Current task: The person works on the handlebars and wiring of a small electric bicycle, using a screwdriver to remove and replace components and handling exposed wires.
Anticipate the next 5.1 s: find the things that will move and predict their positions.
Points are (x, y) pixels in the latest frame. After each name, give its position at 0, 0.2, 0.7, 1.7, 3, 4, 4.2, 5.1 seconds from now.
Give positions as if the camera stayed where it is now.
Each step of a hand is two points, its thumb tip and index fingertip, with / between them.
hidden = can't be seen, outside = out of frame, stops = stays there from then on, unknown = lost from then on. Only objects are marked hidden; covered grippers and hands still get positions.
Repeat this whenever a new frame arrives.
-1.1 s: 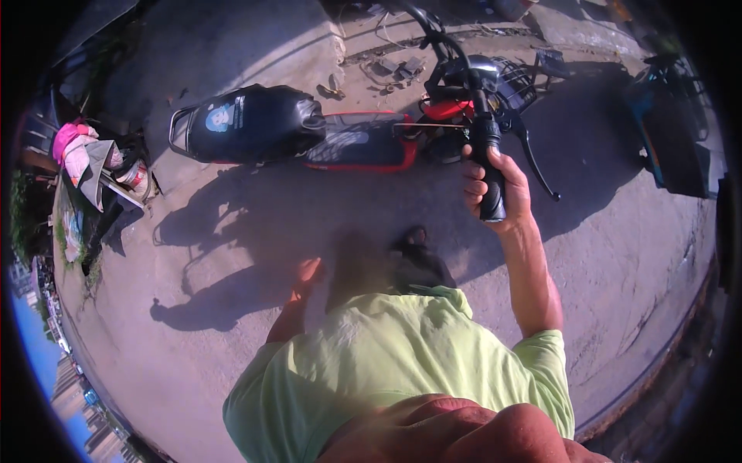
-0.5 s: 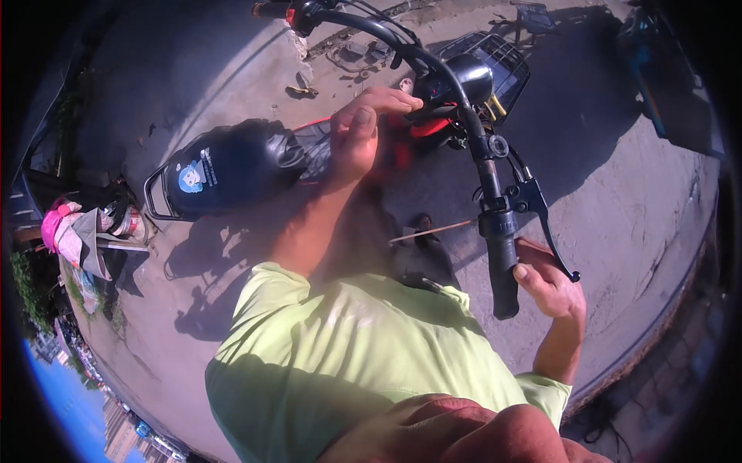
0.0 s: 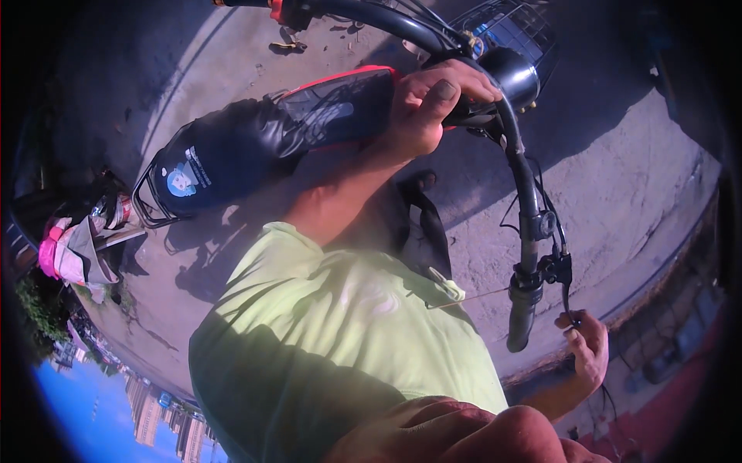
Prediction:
bundle of thin colored wires: hidden hidden hidden (491, 146) (497, 155) (503, 160) (502, 159) (500, 153)
left hand: (450, 86)/(487, 102) (455, 85)/(487, 100) (411, 122)/(426, 122) (488, 163)/(483, 150) (492, 170)/(491, 163) (494, 177)/(498, 174) (497, 177)/(500, 175) (488, 171)/(488, 167)
right hand: (571, 338)/(566, 320) (605, 303)/(608, 277) (570, 218)/(555, 199) (554, 217)/(544, 215) (510, 159)/(507, 162) (518, 159)/(513, 160) (514, 165)/(509, 163) (516, 172)/(513, 164)

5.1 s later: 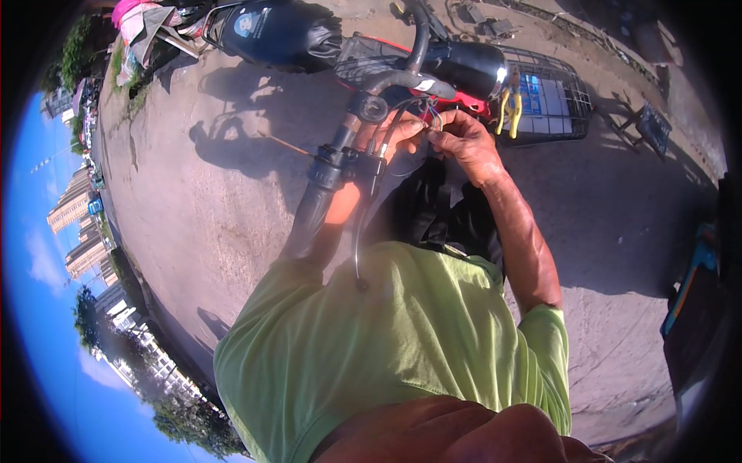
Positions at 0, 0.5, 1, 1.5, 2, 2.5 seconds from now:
left hand: (412, 122)/(417, 126) (411, 122)/(417, 126) (412, 116)/(419, 121) (415, 121)/(421, 113) (404, 106)/(419, 99) (408, 117)/(420, 105)

